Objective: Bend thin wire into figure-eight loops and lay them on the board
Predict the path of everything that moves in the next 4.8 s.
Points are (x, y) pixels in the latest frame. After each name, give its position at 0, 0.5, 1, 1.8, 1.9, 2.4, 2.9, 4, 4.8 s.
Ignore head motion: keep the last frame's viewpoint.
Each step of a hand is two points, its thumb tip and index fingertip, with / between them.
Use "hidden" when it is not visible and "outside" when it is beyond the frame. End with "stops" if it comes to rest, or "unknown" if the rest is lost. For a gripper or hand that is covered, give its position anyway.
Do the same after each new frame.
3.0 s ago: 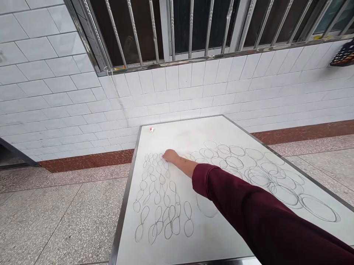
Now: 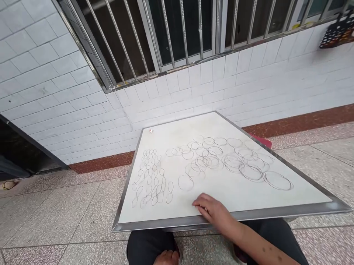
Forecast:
thin silver wire ring: (185, 183) (185, 184) (186, 176) (186, 191) (187, 188) (188, 184) (189, 181) (196, 187) (217, 226)
thin copper-tinted wire ring: (185, 183) (186, 184) (188, 176) (188, 191) (189, 188) (197, 186) (201, 184) (213, 186) (215, 176)
right hand: (198, 209)/(192, 211) (192, 191)/(191, 195) (198, 186)/(194, 188) (197, 204)/(193, 207) (197, 199)/(194, 202) (206, 192)/(204, 194) (210, 189)/(208, 190) (218, 190)/(216, 192) (217, 210)/(213, 209)

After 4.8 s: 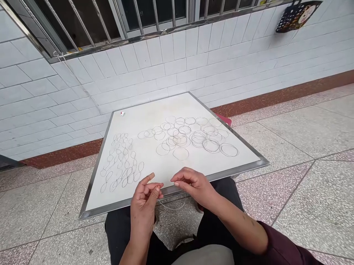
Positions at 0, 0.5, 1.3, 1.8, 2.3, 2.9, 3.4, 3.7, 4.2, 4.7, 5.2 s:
thin silver wire ring: (173, 197) (173, 210) (176, 223) (173, 223) (168, 222) (167, 218) (167, 216) (158, 208) (154, 209) (153, 211) (150, 213)
left hand: (159, 185)/(154, 176) (161, 200)/(156, 186) (163, 215)/(164, 198) (163, 217)/(160, 194) (160, 218)/(155, 197) (158, 218)/(152, 197) (158, 218)/(152, 199) (151, 213)/(143, 198) (145, 213)/(137, 196) (146, 213)/(137, 197) (151, 213)/(142, 196)
right hand: (175, 183)/(171, 183) (170, 197)/(163, 195) (168, 209)/(163, 212) (164, 211)/(161, 213) (162, 204)/(163, 208) (164, 203)/(163, 207) (161, 198)/(162, 202) (166, 200)/(162, 205) (166, 204)/(166, 209) (161, 212)/(162, 210) (151, 216)/(154, 210)

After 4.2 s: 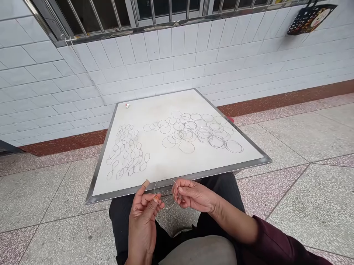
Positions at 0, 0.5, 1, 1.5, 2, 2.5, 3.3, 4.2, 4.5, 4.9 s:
thin silver wire ring: (165, 194) (164, 196) (161, 197) (164, 199) (165, 199) (167, 201) (163, 198) (164, 200) stops
left hand: (157, 196)/(147, 182) (158, 197)/(147, 183) (162, 197)/(152, 182) (166, 201)/(156, 181) (167, 203)/(161, 181) (169, 205)/(160, 180) (168, 200)/(156, 181) (168, 203)/(153, 181) (167, 203)/(153, 182) (169, 203)/(156, 185)
right hand: (178, 189)/(176, 194) (172, 197)/(171, 196) (163, 200)/(163, 196) (165, 203)/(163, 198) (166, 203)/(166, 197) (168, 204)/(170, 199) (166, 201)/(169, 199) (166, 200)/(163, 197) stops

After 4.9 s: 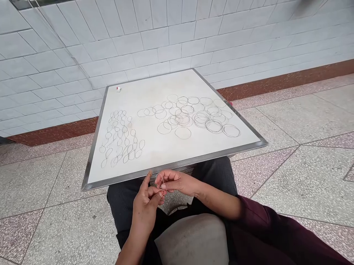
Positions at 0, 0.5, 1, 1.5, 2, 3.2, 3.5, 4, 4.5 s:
left hand: (163, 189)/(151, 172) (165, 190)/(160, 176) (165, 188)/(153, 174) (165, 191)/(151, 173) (163, 191)/(148, 174) (166, 192)/(156, 174) (166, 189)/(158, 174) (160, 187)/(147, 173) (159, 191)/(149, 175)
right hand: (160, 188)/(157, 185) (163, 185)/(161, 182) (165, 189)/(158, 181) (161, 187)/(162, 184) (163, 184)/(160, 178) (164, 191)/(154, 177) (163, 187)/(155, 175) (158, 200)/(160, 188) (157, 202)/(161, 192)

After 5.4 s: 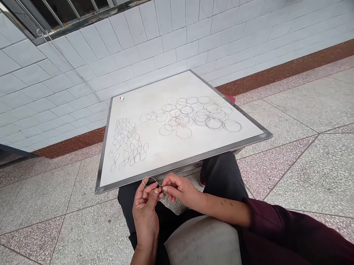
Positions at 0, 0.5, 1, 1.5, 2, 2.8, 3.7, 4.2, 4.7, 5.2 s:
thin silver wire ring: (155, 186) (158, 186) (156, 184) (159, 183) (158, 185) (158, 185) (159, 187) (160, 189) (162, 191) (165, 191)
left hand: (156, 188)/(147, 178) (158, 186)/(150, 177) (155, 186)/(148, 178) (157, 184)/(150, 178) (158, 184)/(150, 178) (160, 183)/(152, 177) (162, 186)/(153, 177) (163, 187)/(155, 178) (166, 188)/(158, 180) (168, 187)/(163, 181)

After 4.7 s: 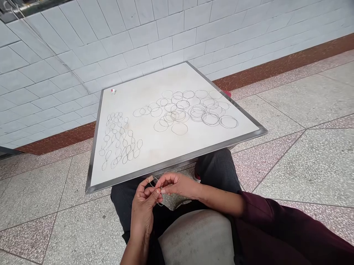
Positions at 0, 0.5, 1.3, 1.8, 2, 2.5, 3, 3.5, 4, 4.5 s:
left hand: (161, 189)/(152, 179) (163, 187)/(157, 179) (165, 189)/(159, 180) (163, 188)/(158, 179) (163, 188)/(159, 179) (163, 187)/(158, 179) (164, 189)/(159, 181) stops
right hand: (160, 193)/(157, 189) (162, 194)/(160, 188) (162, 192)/(162, 188) (161, 191)/(163, 187) (161, 191)/(163, 188) (162, 193)/(163, 190) (162, 197)/(162, 191) stops

